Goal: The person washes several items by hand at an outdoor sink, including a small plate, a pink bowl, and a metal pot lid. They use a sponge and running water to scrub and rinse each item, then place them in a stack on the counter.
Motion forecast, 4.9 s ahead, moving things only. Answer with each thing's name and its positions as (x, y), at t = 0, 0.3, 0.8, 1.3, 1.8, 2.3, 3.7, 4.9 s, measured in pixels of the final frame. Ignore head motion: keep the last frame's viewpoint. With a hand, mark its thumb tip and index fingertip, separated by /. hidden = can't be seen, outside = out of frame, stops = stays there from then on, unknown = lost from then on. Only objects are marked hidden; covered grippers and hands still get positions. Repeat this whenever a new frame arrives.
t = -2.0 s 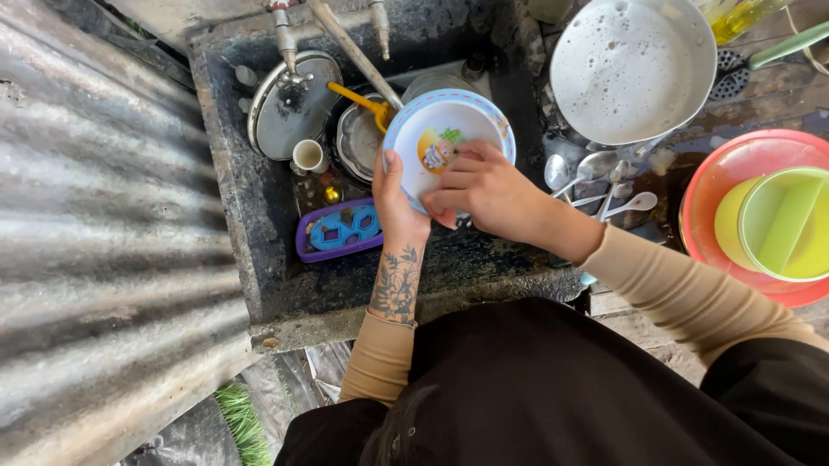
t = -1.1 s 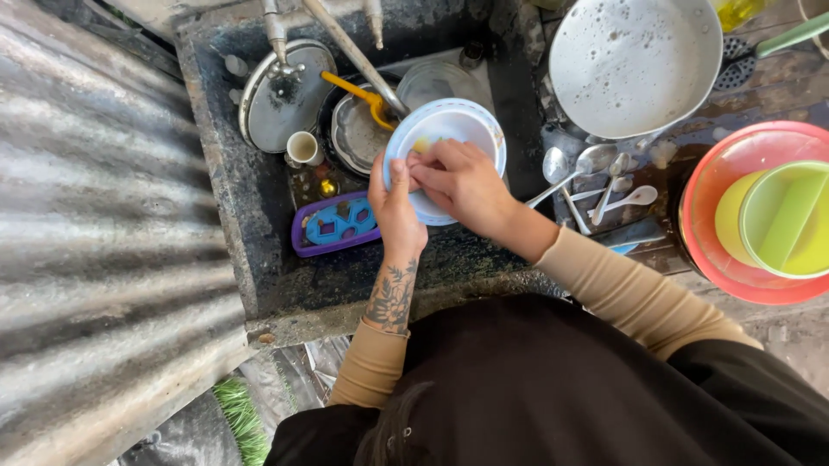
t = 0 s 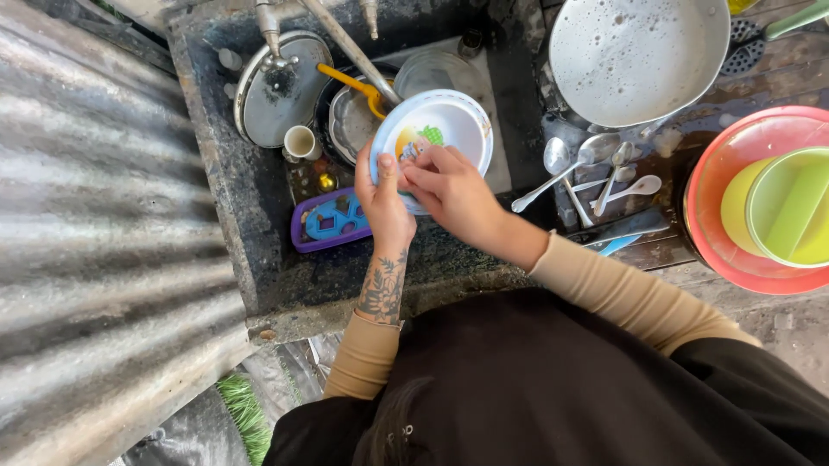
white cartoon bowl with blue rim: (433, 149) (429, 144) (437, 152) (428, 179) (430, 176) (447, 179) (457, 180) (457, 188)
pink and green sponge: (409, 171) (423, 183) (428, 145) (444, 163) (457, 150) (424, 184) (439, 145) (462, 141)
left hand: (391, 152)/(388, 134) (391, 150)/(386, 134) (415, 186)/(403, 153) (400, 199)/(411, 149) (416, 209)/(398, 165) (432, 215)/(410, 158) (450, 211)/(435, 152) (442, 216)/(431, 152)
right hand: (408, 180)/(411, 179) (418, 186)/(417, 183) (424, 158)/(419, 155) (439, 157)/(444, 162) (467, 161)/(456, 154) (425, 193)/(419, 183) (446, 141)/(455, 151) (455, 137)/(462, 131)

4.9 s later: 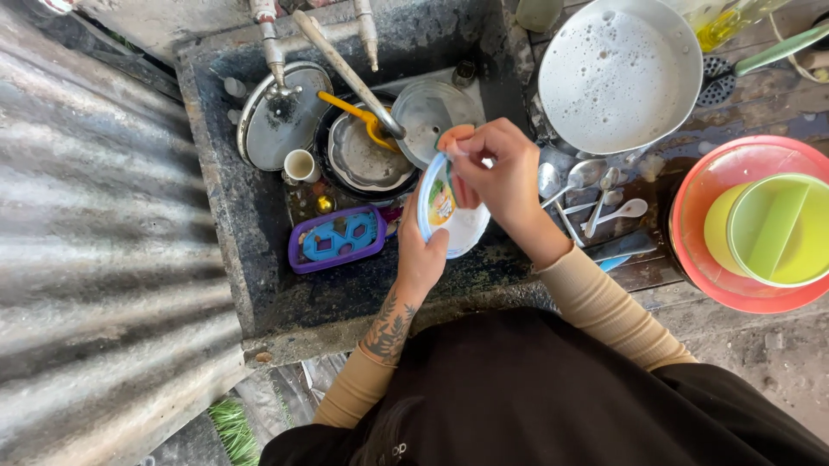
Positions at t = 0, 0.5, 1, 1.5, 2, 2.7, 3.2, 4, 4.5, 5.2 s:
white cartoon bowl with blue rim: (455, 205) (453, 208) (455, 203) (453, 197) (458, 205) (433, 185) (468, 191) (455, 167) (471, 146) (430, 130)
pink and green sponge: (459, 160) (445, 169) (455, 174) (453, 183) (463, 171) (477, 179) (501, 170) (616, 74) (564, 113) (476, 180)
left hand: (440, 232)/(429, 171) (440, 229)/(429, 170) (447, 229)/(435, 169) (450, 218)/(437, 165) (447, 225)/(437, 164) (425, 223)/(402, 176) (435, 206)/(441, 180) (404, 168)/(422, 154) (409, 147)/(449, 162) (392, 127)/(397, 114)
right hand: (452, 157)/(459, 151) (447, 165)/(446, 158) (448, 159)/(455, 157) (437, 171)/(450, 167) (450, 158)/(460, 152) (472, 167)/(480, 150) (525, 124)/(480, 133) (599, 77)/(615, 62) (431, 149)/(444, 148) (487, 153)/(483, 143)

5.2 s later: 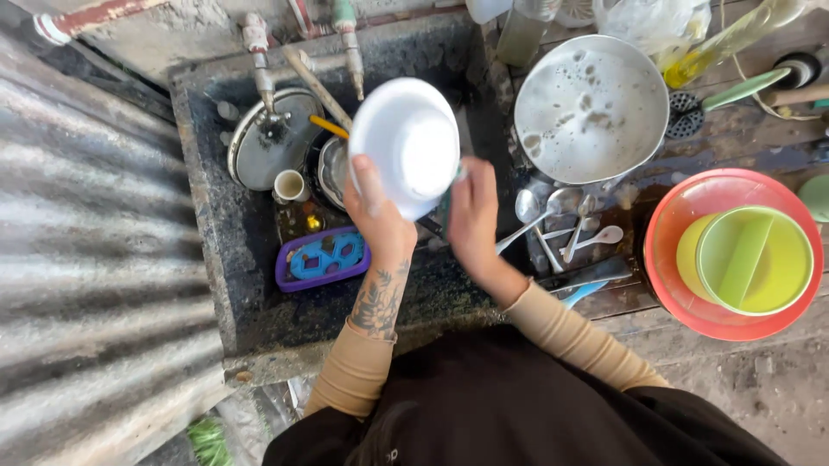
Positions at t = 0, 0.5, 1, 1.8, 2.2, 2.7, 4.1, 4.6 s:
white cartoon bowl with blue rim: (404, 146) (408, 161) (424, 251) (424, 185) (415, 177) (420, 189) (401, 162) (395, 176)
pink and green sponge: (453, 194) (465, 119) (536, 107) (588, 79) stops
left hand: (367, 142)/(374, 131) (341, 170)/(368, 149) (382, 222)/(397, 229) (283, 108)/(272, 109) (275, 104)/(280, 113) (308, 112)/(309, 115) (348, 152)/(374, 150) (345, 150)/(369, 161)
right hand: (461, 169)/(458, 159) (461, 121)/(464, 118) (507, 114)/(516, 114) (464, 164)/(453, 166) (456, 153)/(443, 158) (460, 165)/(449, 169) (426, 143)/(420, 140) (433, 164)/(423, 165)

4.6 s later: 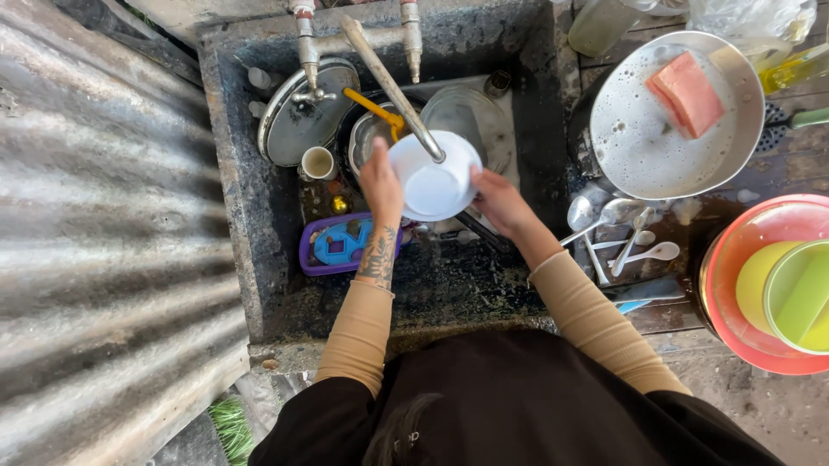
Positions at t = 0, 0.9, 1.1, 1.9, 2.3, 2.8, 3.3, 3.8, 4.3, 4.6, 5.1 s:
white cartoon bowl with blue rim: (434, 175) (439, 202) (428, 169) (438, 175) (437, 178) (436, 183) (446, 185) (473, 202) (409, 216) (439, 217) (553, 262)
left hand: (384, 144)/(407, 157) (411, 168)/(421, 164) (407, 150)/(414, 138) (409, 162)/(417, 145) (404, 161)/(414, 146) (397, 158)/(412, 150) (396, 156)/(418, 155) (452, 167)/(459, 172) (397, 182)/(386, 183) (432, 210)/(434, 205) (557, 224)/(557, 223)
right hand: (476, 165)/(464, 164) (444, 212)/(438, 173) (448, 210)/(447, 169) (478, 194)/(483, 167) (480, 189)/(478, 175) (483, 201)/(483, 179) (489, 186)/(495, 180) (517, 177)/(502, 185) (444, 168)/(443, 167) (444, 164)/(436, 162) (722, 306)/(703, 298)

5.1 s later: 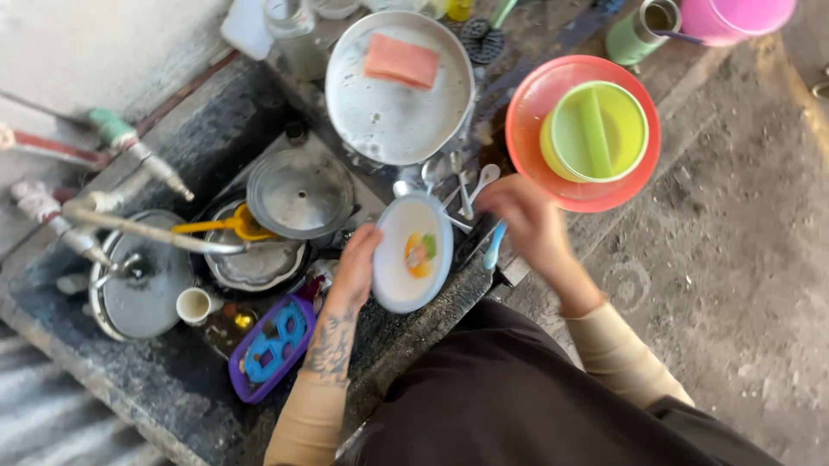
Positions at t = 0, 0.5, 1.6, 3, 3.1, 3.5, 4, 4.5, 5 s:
white cartoon bowl with blue rim: (412, 252) (579, 131) (574, 123) stops
pink and green sponge: (402, 61) (402, 61) (402, 61) (384, 327) (366, 303) (364, 307) (357, 289) (359, 299) (347, 306)
pink plastic bowl: (736, 10) (736, 10) (380, 200) (339, 323) (342, 324) (347, 328) (344, 328) stops
left hand: (383, 228)/(386, 225) (547, 139)/(530, 139) (357, 257)/(303, 207) (346, 337)/(298, 300) (347, 349)/(307, 304) (351, 350)/(314, 306) (345, 349)/(311, 309) (346, 349)/(311, 307) (341, 360)/(303, 315)
right hand: (491, 201)/(479, 205) (703, 130)/(696, 134) (424, 144)/(409, 142) (369, 333)/(364, 323) (363, 314)/(364, 306) (370, 317)/(373, 316) (374, 301)/(367, 301) (366, 309)/(357, 309) (356, 314)/(335, 320)

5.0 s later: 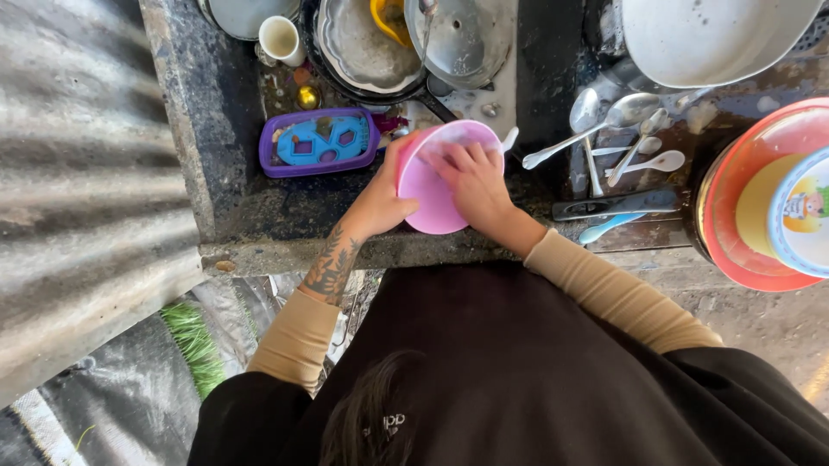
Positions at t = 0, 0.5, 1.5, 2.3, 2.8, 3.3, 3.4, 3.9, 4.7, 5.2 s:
pink and green sponge: (447, 162) (439, 190) (518, 205) outside (509, 46) (507, 123) (497, 162) (538, 111) (525, 109) outside
pink plastic bowl: (449, 176) (456, 169) (449, 168) (487, 102) (468, 114) (472, 111) (468, 126) (450, 142) (453, 140) (442, 90)
left hand: (413, 202)/(418, 131) (428, 175)/(423, 124) (422, 211)/(416, 197) (421, 103)/(443, 98) (406, 87)/(427, 94) (411, 118)/(430, 111) (411, 120)/(430, 117) (391, 135)/(404, 130) (390, 124)/(406, 121) (380, 87)/(401, 79)
right hand: (450, 177)/(428, 163) (433, 197)/(437, 199) (504, 197)/(488, 185) (624, 17)/outside (487, 46)/(475, 52) (479, 148)/(465, 132) (475, 171)/(457, 160) (502, 126)/(492, 117) (509, 116)/(506, 90) outside

